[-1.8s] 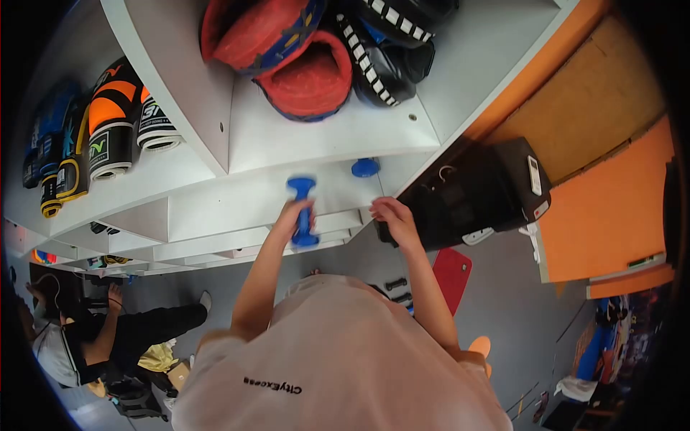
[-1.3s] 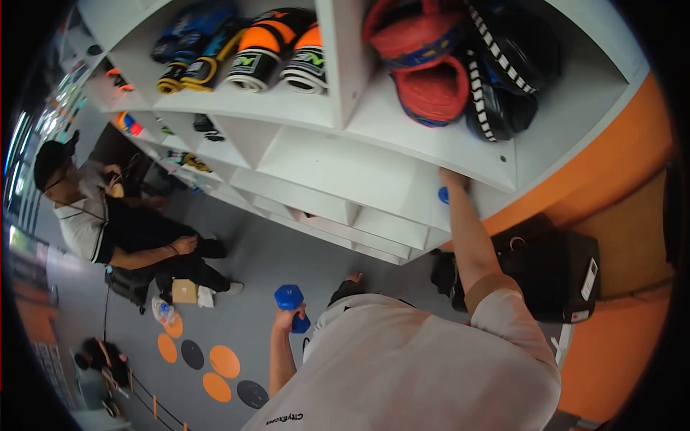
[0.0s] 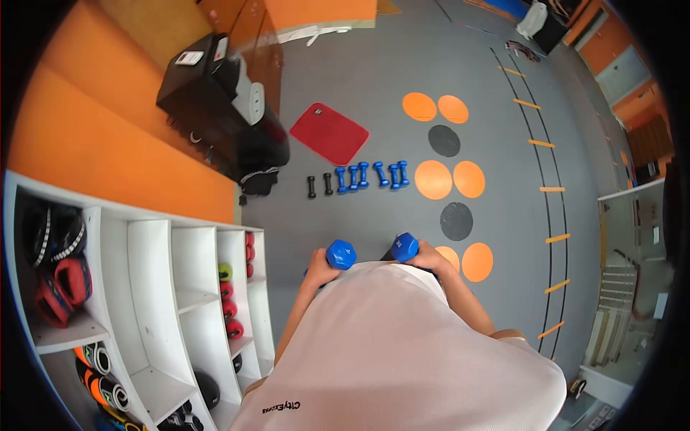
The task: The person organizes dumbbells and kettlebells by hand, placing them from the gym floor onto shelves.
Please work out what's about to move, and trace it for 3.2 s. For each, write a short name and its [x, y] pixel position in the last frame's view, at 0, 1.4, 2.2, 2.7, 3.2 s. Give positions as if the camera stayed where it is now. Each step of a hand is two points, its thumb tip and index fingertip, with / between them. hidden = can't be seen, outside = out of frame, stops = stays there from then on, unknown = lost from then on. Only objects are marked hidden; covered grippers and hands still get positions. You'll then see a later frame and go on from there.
blue dumbbell: [340, 256] [416, 182] [414, 174] stops
blue dumbbell: [404, 249] [441, 193] [424, 172] stops
left hand: [339, 263]/[334, 262] [421, 176]/[417, 179] [419, 175]/[413, 173] [426, 215]/[419, 218] [438, 273]/[441, 274]
right hand: [401, 261]/[406, 258] [435, 187]/[436, 189] [423, 176]/[426, 175] [444, 205]/[442, 207] [519, 172]/[518, 176]

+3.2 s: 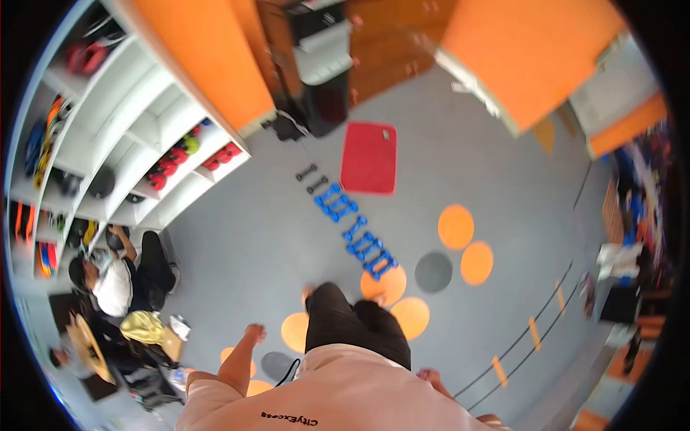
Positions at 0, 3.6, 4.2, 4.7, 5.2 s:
right hand: [421, 370]/[416, 371] [230, 189]/[231, 194] unknown

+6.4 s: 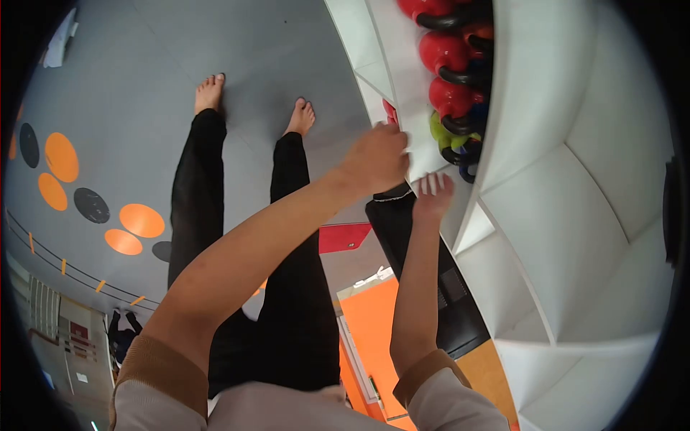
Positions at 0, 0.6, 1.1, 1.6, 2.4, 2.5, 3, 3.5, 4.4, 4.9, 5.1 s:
red kettlebell with black handle: [453, 99] [453, 118] [291, 125] [115, 261] [162, 273] [169, 275] [212, 282] [343, 251] [311, 197] stops
lime green kettlebell: [447, 131] [461, 158] [367, 163] [340, 269] [202, 315] [190, 320] [177, 345] [243, 328] [293, 213] stops
left hand: [403, 155]/[402, 146] [473, 132]/[466, 130] [302, 168]/[299, 160] [122, 286]/[115, 272] [141, 393]/[134, 374] [163, 394]/[156, 378] [213, 335]/[208, 324] [335, 295]/[334, 291] [308, 216]/[308, 210] [312, 216]/[318, 212] [320, 220]/[331, 217]
right hand: [454, 182]/[445, 175] [481, 148]/[475, 151] [384, 182]/[386, 183] [345, 305]/[346, 311] [197, 334]/[195, 328] [188, 333]/[184, 332] [181, 358]/[179, 358] [248, 343]/[245, 345] [296, 219]/[293, 218] [292, 222]/[286, 220] [276, 224]/[271, 224]

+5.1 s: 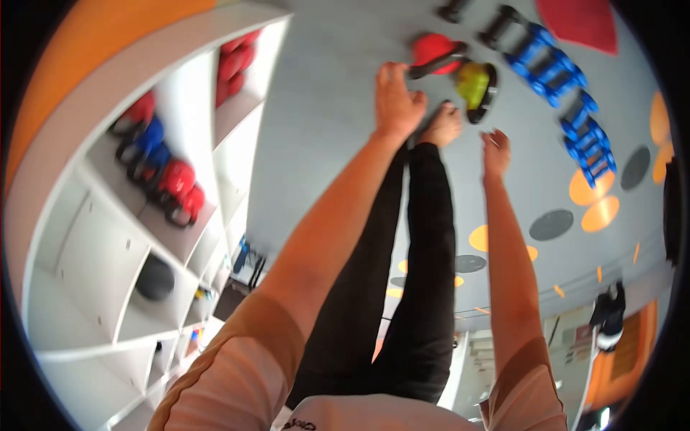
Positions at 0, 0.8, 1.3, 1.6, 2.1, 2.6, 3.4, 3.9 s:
red kettlebell with black handle: [188, 204] [188, 204] [181, 224] [184, 222] [252, 220] [414, 253] [552, 123] [544, 108]
red kettlebell with black handle: [176, 181] [176, 181] [181, 177] [185, 181] [327, 217] [460, 249] [541, 137] [539, 127]
left hand: [417, 91]/[403, 69] [172, 218]/[176, 213] [170, 213]/[170, 224] [176, 213]/[176, 224] [258, 226]/[256, 239] [406, 249]/[397, 257] [538, 118]/[532, 120] [525, 99]/[519, 105]
right hand: [481, 132]/[493, 130] [176, 199]/[179, 195] [161, 216]/[165, 207] [185, 218]/[189, 212] [306, 238]/[309, 245] [450, 269]/[450, 281] [544, 150]/[542, 157] [541, 135]/[541, 142]

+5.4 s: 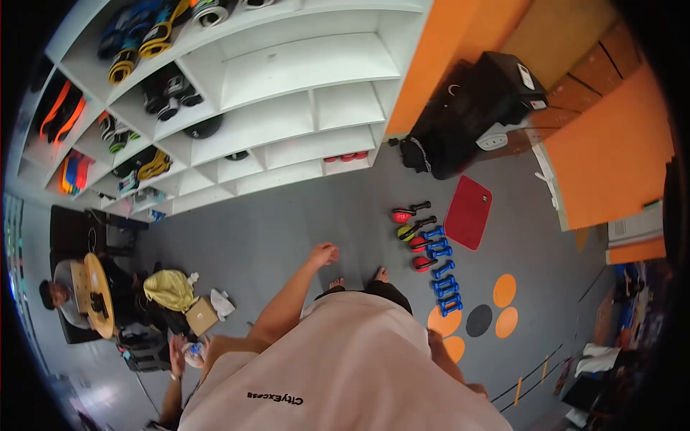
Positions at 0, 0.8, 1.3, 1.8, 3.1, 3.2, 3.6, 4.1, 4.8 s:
small red kettlebell with black handle: [335, 115] [335, 115] [335, 115] [335, 115] [331, 125] [330, 129] [339, 212] [356, 285] [352, 238]
small blue kettlebell with black handle: [351, 112] [351, 112] [351, 112] [351, 112] [349, 119] [348, 123] [341, 185] [369, 180] [465, 235]
left hand: [331, 249]/[334, 252] [321, 241]/[322, 253] [355, 226]/[358, 235] [328, 152]/[329, 154] [338, 130]/[338, 131] [336, 133]/[336, 134] [339, 201]/[339, 205] [365, 282]/[359, 284] [321, 273]/[315, 278]
right hand: [433, 323]/[427, 323] [398, 171]/[407, 178] [364, 149]/[367, 154] [346, 128]/[349, 128] [342, 117]/[344, 119] [341, 123]/[345, 123] [343, 183]/[344, 181] [376, 183]/[382, 180] [459, 237]/[461, 244]

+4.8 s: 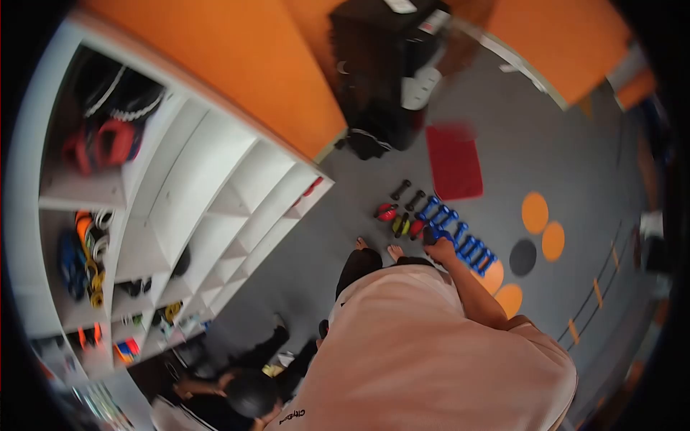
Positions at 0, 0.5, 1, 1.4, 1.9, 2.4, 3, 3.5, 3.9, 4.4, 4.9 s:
small red kettlebell with black handle: [319, 303] [308, 274] [388, 242] [470, 281] [452, 264] [446, 256] [440, 258] stops
small blue kettlebell with black handle: [434, 237] [450, 295] [463, 317] [494, 316] [459, 277] [453, 262] stops
left hand: [314, 345]/[312, 350] [310, 278]/[306, 281] [384, 250]/[379, 252] [465, 286]/[461, 287] [455, 272]/[450, 271] [447, 258]/[444, 260] [431, 256]/[428, 256] [383, 261]/[378, 256] [388, 313]/[389, 314] [359, 380]/[363, 380] [353, 399]/[357, 398]
right hand: [424, 250]/[432, 254] [450, 296]/[450, 304] [463, 322]/[464, 329] [488, 320]/[487, 321] [456, 276]/[452, 280] [448, 260]/[446, 264] [456, 274]/[457, 277] [432, 364]/[428, 365] [523, 290]/[519, 291] [490, 312]/[488, 318] [444, 322]/[446, 332]

